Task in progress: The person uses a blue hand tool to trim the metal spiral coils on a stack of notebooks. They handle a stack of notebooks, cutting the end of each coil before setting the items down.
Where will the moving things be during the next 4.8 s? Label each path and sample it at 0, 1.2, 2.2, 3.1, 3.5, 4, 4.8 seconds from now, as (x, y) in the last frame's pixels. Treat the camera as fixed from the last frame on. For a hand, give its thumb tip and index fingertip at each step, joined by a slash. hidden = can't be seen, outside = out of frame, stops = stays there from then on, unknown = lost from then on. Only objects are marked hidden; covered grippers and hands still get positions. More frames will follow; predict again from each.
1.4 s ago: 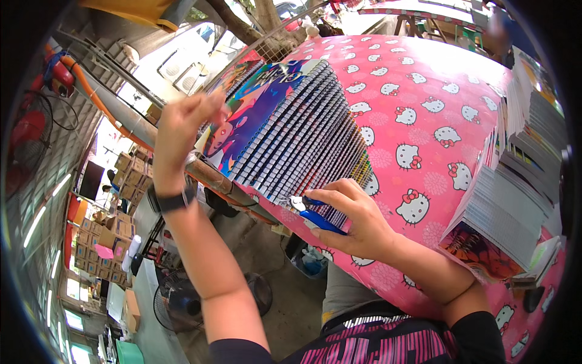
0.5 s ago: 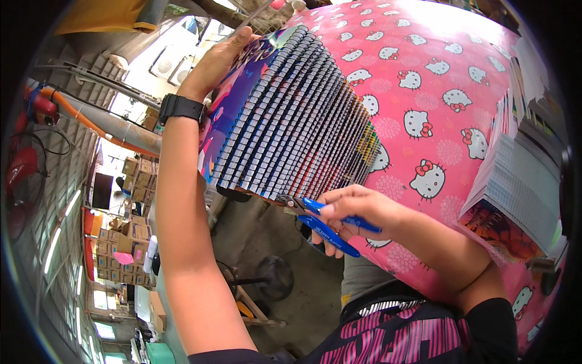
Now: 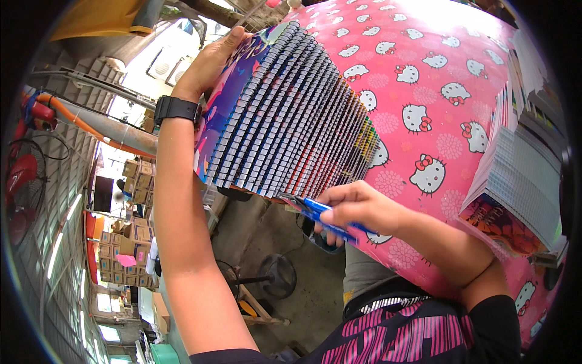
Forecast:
blue-handled wire cutters: (320, 215) (320, 211) (333, 218) (344, 205) (343, 210) (343, 211) (348, 211)
right hand: (324, 220)/(312, 206) (329, 221)/(322, 210) (336, 221)/(326, 213) (347, 219)/(338, 192) (346, 223)/(339, 197) (346, 222)/(339, 205) (354, 224)/(345, 195)

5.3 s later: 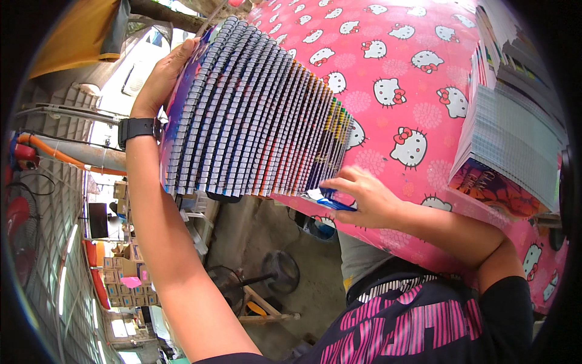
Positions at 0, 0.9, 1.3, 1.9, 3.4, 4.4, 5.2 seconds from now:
blue-handled wire cutters: (329, 200) (327, 200) (338, 206) (330, 197) (357, 196) (377, 196) hidden
stack of Glam Girl spiral notebooks: (253, 116) (253, 116) (252, 115) (252, 116) (263, 119) (294, 88) hidden
left hand: (192, 37)/(201, 44) (190, 38)/(200, 43) (191, 37)/(199, 43) (189, 37)/(203, 41) (206, 33)/(219, 27) (228, 9)/(233, 13) unknown
right hand: (337, 210)/(326, 188) (334, 210)/(329, 200) (337, 208)/(332, 208) (337, 204)/(330, 193) (355, 199)/(347, 192) (375, 201)/(360, 174) (383, 211)/(365, 187)

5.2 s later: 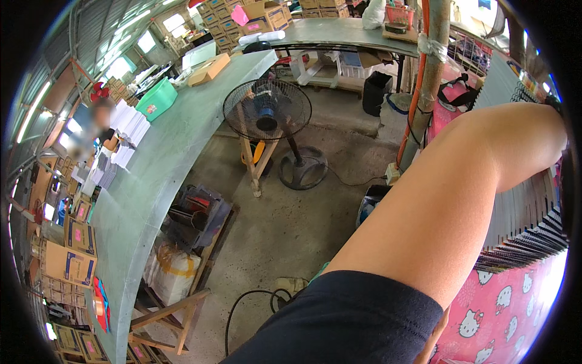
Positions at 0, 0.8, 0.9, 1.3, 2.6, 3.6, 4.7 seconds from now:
blue-handled wire cutters: hidden hidden hidden (449, 311) (438, 292) (449, 284) (446, 284)
right hand: (429, 310)/(447, 289) (435, 306)/(455, 290) (437, 309)/(454, 293) (441, 314)/(456, 296) (447, 290)/(441, 277) (440, 288)/(459, 277) (438, 289)/(459, 275)

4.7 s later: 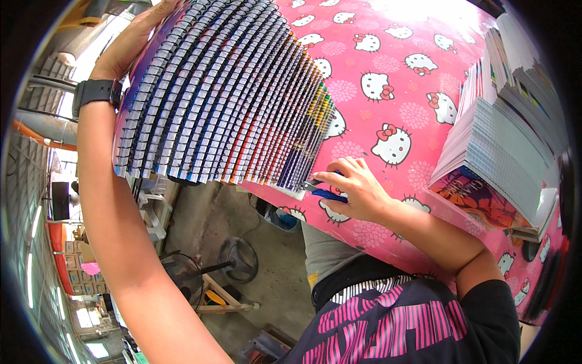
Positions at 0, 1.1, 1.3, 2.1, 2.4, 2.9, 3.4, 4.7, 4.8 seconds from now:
blue-handled wire cutters: (325, 192) (323, 190) (316, 193) (322, 196) (321, 193) (325, 190) (319, 192) (334, 203) (340, 196)
left hand: outside/(186, 8) outside/(187, 7) outside/(187, 5) outside/(192, 8) outside/(187, 5) outside/(189, 4) (156, 3)/(172, 18) outside (174, 6)/(188, 5)
right hand: (330, 202)/(317, 177) (324, 197)/(320, 191) (323, 197)/(322, 194) (328, 206)/(320, 184) (325, 201)/(319, 187) (331, 203)/(328, 183) (323, 203)/(322, 188) (337, 206)/(334, 181) (337, 208)/(331, 178)

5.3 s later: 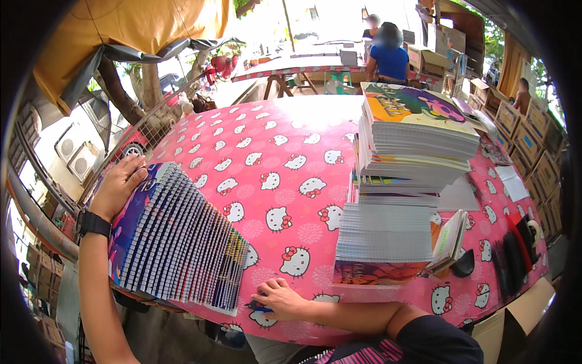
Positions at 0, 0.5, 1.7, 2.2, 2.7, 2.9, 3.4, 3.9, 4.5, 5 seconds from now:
blue-handled wire cutters: (260, 308) (302, 299) (295, 310) stops
stack of Glam Girl spiral notebooks: (173, 238) (168, 238) (176, 237) (179, 241) (179, 240) (181, 241) (188, 243) (185, 241) (192, 228) (208, 215)
left hand: (144, 172)/(141, 160) (89, 296)/(81, 279) (210, 308)/(191, 302) (232, 309)/(201, 300) (239, 311)/(208, 302) (236, 318)/(215, 304) (215, 314)/(212, 300) (237, 321)/(228, 308) (198, 284)/(208, 278) (194, 289)/(198, 281)
right hand: (267, 316)/(253, 297) (293, 321)/(280, 296) (244, 251)/(238, 236) (241, 250)/(233, 235) (261, 262)/(255, 246) (275, 284)/(267, 261) (287, 314)/(278, 291) (275, 226)/(265, 231) (278, 288)/(276, 280) (274, 284)/(278, 264)

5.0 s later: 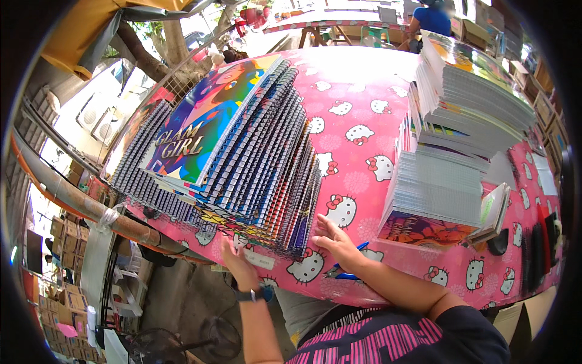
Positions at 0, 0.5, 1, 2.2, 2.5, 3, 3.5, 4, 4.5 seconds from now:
blue-handled wire cutters: (347, 268) (347, 268) (347, 268) (302, 215) (299, 216) (295, 219) stops
stack of Glam Girl spiral notebooks: (244, 159) (235, 155) (232, 142) stops
left hand: (224, 242)/(227, 233) (257, 234)/(256, 222) (250, 229)/(247, 222) (278, 220)/(271, 219) (278, 220)/(271, 219) (277, 224)/(268, 222) (269, 228)/(264, 226) (268, 226)/(261, 224) (273, 224)/(268, 224)
right hand: (312, 237)/(316, 215) (291, 216)/(300, 200) (325, 260)/(312, 227) (310, 221)/(307, 206) (309, 221)/(308, 211) (306, 223)/(305, 210) (305, 222)/(305, 210) (307, 222)/(304, 208) (309, 224)/(305, 208)

